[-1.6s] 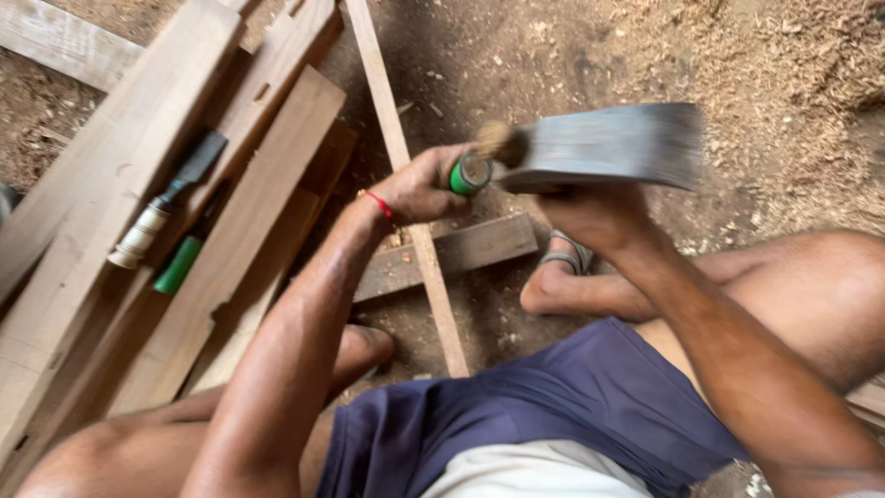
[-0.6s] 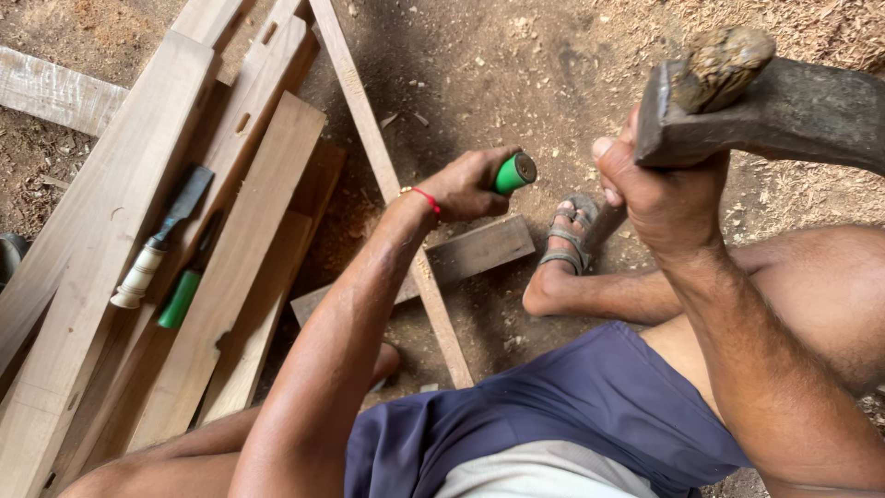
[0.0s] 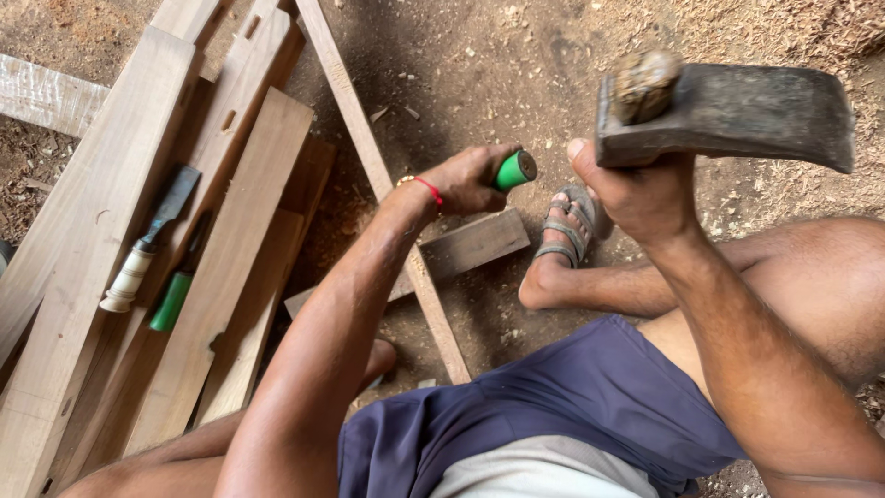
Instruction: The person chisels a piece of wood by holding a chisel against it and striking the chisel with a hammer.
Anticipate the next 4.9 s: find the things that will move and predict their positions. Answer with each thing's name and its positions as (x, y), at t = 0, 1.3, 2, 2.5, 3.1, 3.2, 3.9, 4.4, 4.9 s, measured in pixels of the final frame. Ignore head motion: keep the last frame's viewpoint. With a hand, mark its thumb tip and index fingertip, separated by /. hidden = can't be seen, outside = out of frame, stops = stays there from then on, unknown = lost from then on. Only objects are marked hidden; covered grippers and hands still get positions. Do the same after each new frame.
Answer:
adze-style hammer with wooden handle: (678, 122) (556, 230) (484, 219) (481, 206) (527, 220) (490, 194) (575, 183) (569, 193) (570, 185)
green-handled chisel: (505, 176) (408, 227) hidden hidden hidden hidden (422, 247) (347, 219) (354, 233)
left hand: (501, 202)/(530, 163) (446, 246)/(448, 210) (449, 247)/(445, 199) (445, 238)/(447, 195) (460, 232)/(458, 186) (459, 226)/(455, 197) (488, 213)/(465, 193) (383, 228)/(348, 209) (367, 233)/(353, 218)
right hand: (581, 147)/(589, 155) (502, 226)/(502, 205) (455, 221)/(452, 203) (460, 218)/(456, 202) (490, 221)/(487, 204) (475, 208)/(472, 192) (513, 197)/(513, 188) (508, 201)/(507, 196) (506, 198)/(506, 190)

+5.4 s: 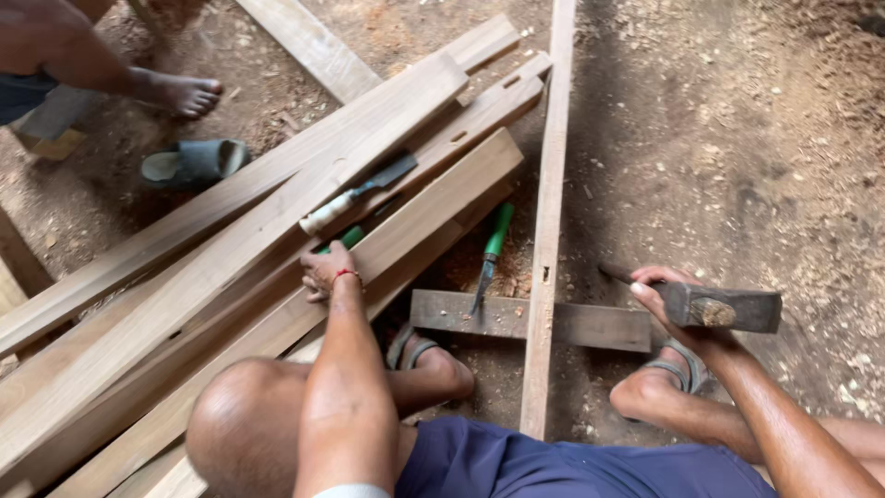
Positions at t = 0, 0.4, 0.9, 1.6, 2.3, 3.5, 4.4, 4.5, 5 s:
adze-style hammer with wooden handle: (698, 304) (698, 299) (687, 296) (703, 303) (698, 309) (695, 315) (693, 318) (692, 318) (686, 322)
green-handled chisel with worn wooden end: (348, 239) (357, 242) (381, 194) (556, 216) (593, 250) (587, 266) stops
left hand: (337, 243)/(312, 255) (346, 252)/(318, 262) (355, 152)/(333, 153) (564, 222)/(561, 200) (587, 278)/(612, 251) (600, 296)/(612, 269) (588, 289)/(612, 257) (598, 294)/(612, 264) (597, 292)/(613, 263)
right hand: (635, 292)/(637, 285) (632, 286)/(636, 276) (620, 285)/(625, 276) (627, 289)/(634, 283) (622, 298)/(629, 292) (618, 304)/(624, 296) (616, 307)/(621, 297) (613, 308)/(620, 297) (606, 313)/(615, 302)

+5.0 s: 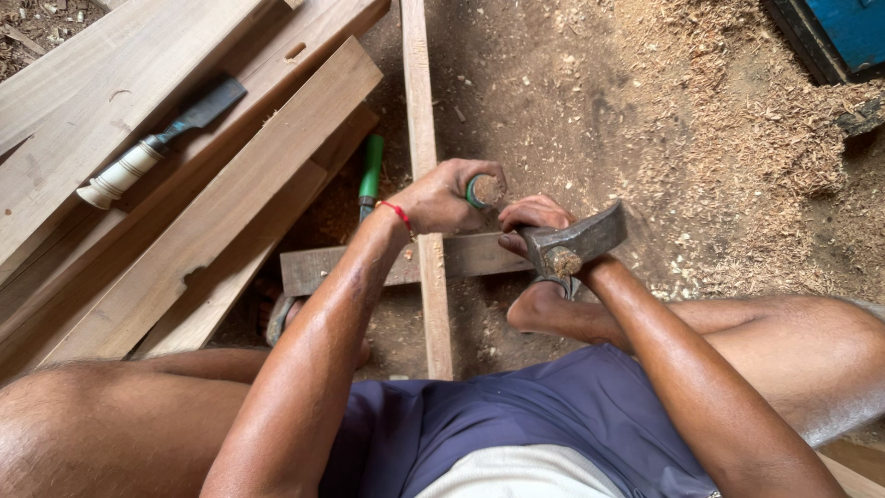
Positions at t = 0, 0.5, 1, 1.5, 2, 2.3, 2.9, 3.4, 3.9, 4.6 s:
adze-style hammer with wooden handle: (570, 245) (566, 247) (541, 204) (561, 190) (598, 199) (550, 187) (535, 190) (519, 197) (537, 192) (524, 194)
green-handled chisel with worn wooden end: (480, 194) (477, 199) (458, 208) (459, 202) (466, 199) (454, 198) (459, 201) (447, 211) (442, 199) (447, 198)
left hand: (491, 226)/(503, 194) (489, 230)/(499, 202) (479, 231)/(502, 197) (473, 230)/(481, 210) (471, 222)/(481, 209) (473, 218)/(481, 197) (478, 227)/(493, 201) (469, 228)/(480, 201) (464, 225)/(469, 200) (478, 217)/(488, 186)
right hand: (499, 246)/(507, 233) (497, 250)/(505, 236) (515, 214)/(519, 202) (531, 216)/(528, 192) (524, 218)/(520, 196) (525, 218)/(523, 194) (512, 212)/(508, 192) (504, 210)/(501, 194) (511, 210)/(511, 195) (515, 192)/(515, 185)

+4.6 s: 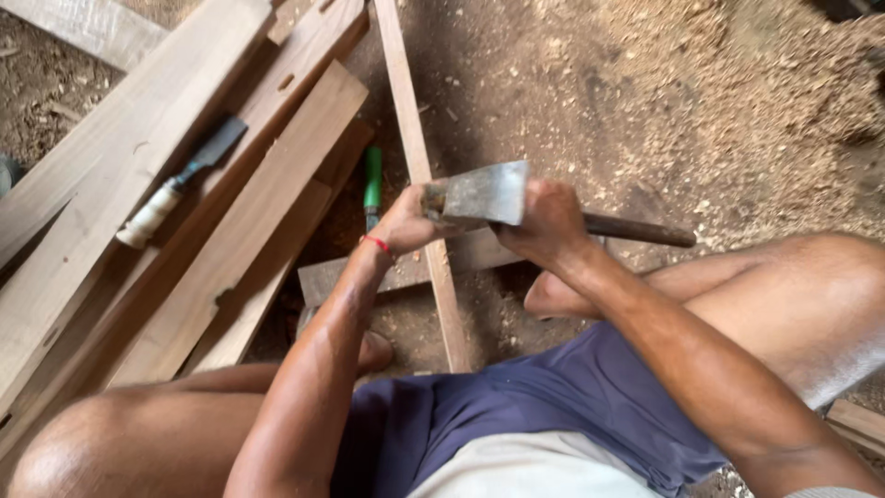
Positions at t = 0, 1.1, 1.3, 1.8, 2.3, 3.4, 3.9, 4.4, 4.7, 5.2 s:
adze-style hammer with wooden handle: (498, 198) (585, 202) (586, 201) (585, 199) (582, 200) (580, 201) (577, 201) (575, 203) (549, 197) (533, 192)
green-handled chisel with worn wooden end: (431, 212) (465, 189) (465, 193) (467, 199) (466, 201) (465, 201) (467, 203) (463, 203) (460, 204) (450, 200)
left hand: (464, 226)/(470, 194) (465, 217)/(484, 165) (470, 220)/(488, 174) (467, 225)/(487, 202) (465, 228)/(485, 207) (468, 230)/(485, 207) (467, 229)/(486, 207) (463, 228)/(482, 202) (465, 228)/(478, 202) (468, 227)/(488, 196)
right hand: (490, 197)/(487, 191) (515, 200)/(522, 209) (515, 200)/(523, 207) (512, 201)/(523, 208) (510, 204)/(519, 210) (506, 206)/(514, 212) (505, 207)/(513, 213) (502, 210)/(512, 213) (511, 208)/(519, 192) (489, 215)/(493, 188)

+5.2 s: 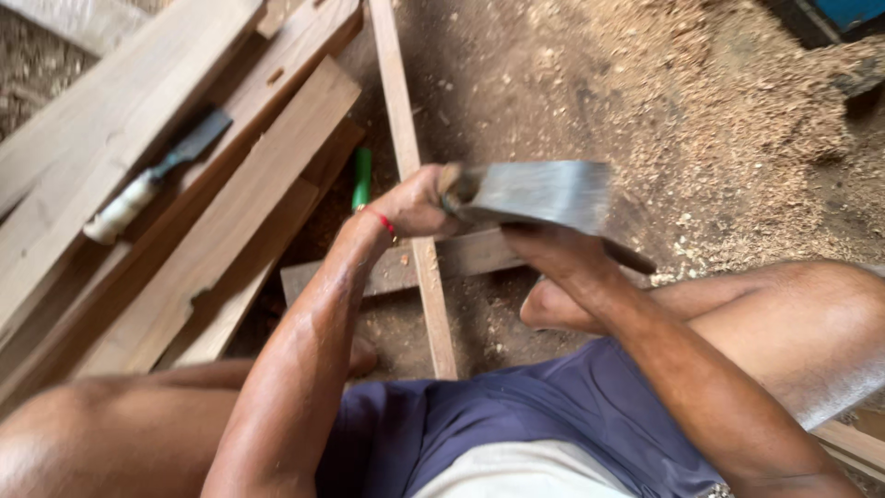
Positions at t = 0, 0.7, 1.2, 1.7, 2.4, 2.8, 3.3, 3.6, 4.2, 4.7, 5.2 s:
adze-style hammer with wooden handle: (536, 196) (514, 192) (531, 204) (501, 194) (575, 234) (573, 229) (568, 222) (564, 222) (578, 174) (501, 206) (516, 214)
green-handled chisel with worn wooden end: (449, 201) (442, 206) (437, 210) (433, 218) (409, 121) (448, 183) (446, 189) (443, 179) (446, 189) hidden hidden
left hand: (467, 229)/(488, 198) (453, 230)/(464, 207) (454, 232)/(471, 199) (457, 235)/(465, 205) (436, 152)/(435, 122) (453, 212)/(468, 186) (448, 218)/(461, 197) (445, 211)/(458, 190) (447, 219)/(462, 198) (454, 233)/(466, 204) (451, 215)/(461, 185)
right hand: (491, 218)/(496, 190) (483, 224)/(477, 207) (476, 216)/(481, 203) (479, 212)/(494, 203) (501, 233)/(512, 234) (497, 231)/(510, 237) (494, 230)/(505, 235) (488, 230)/(500, 234) (503, 207)/(518, 198) (473, 218)/(485, 205) (481, 221)/(491, 207)

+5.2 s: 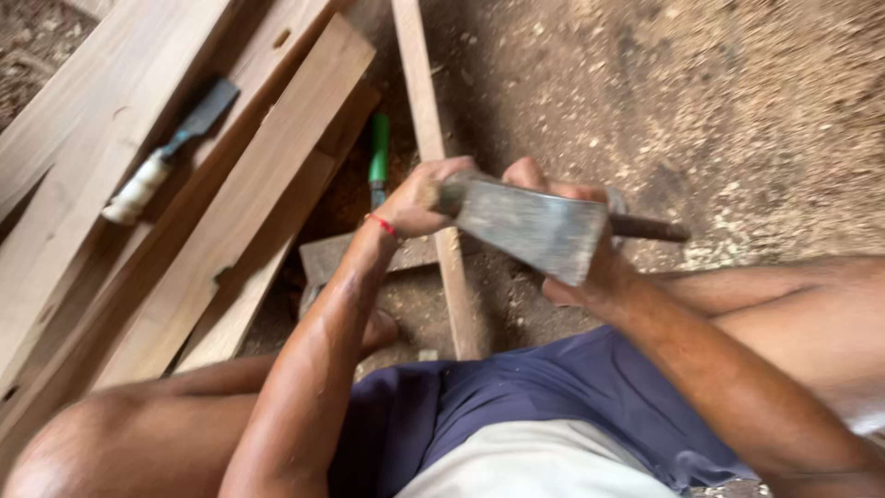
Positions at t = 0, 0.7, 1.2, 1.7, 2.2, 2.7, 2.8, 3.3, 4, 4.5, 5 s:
adze-style hammer with wooden handle: (532, 225) (575, 254) (574, 212) (578, 201) (579, 205) (577, 202) (579, 200) (581, 200) (588, 213) (559, 226) (503, 216)
green-handled chisel with worn wooden end: hidden (448, 181) (374, 112) (402, 213) (402, 215) (404, 214) (407, 214) (407, 215) (405, 211) hidden hidden
left hand: (466, 217)/(475, 184) (466, 208)/(471, 188) (386, 146)/(372, 84) (419, 230)/(413, 209) (417, 224)/(421, 214) (418, 232)/(422, 215) (422, 233)/(428, 217) (418, 234)/(425, 218) (417, 231)/(421, 215) (433, 232)/(438, 202) (451, 221)/(447, 202)
right hand: (494, 234)/(506, 218) (495, 252)/(513, 250) (493, 213)/(502, 214) (499, 206)/(507, 207) (494, 213)/(506, 214) (494, 210)/(507, 212) (495, 208)/(506, 210) (497, 206)/(508, 210) (503, 214)/(517, 212) (511, 239)/(520, 225) (478, 199)/(480, 202)

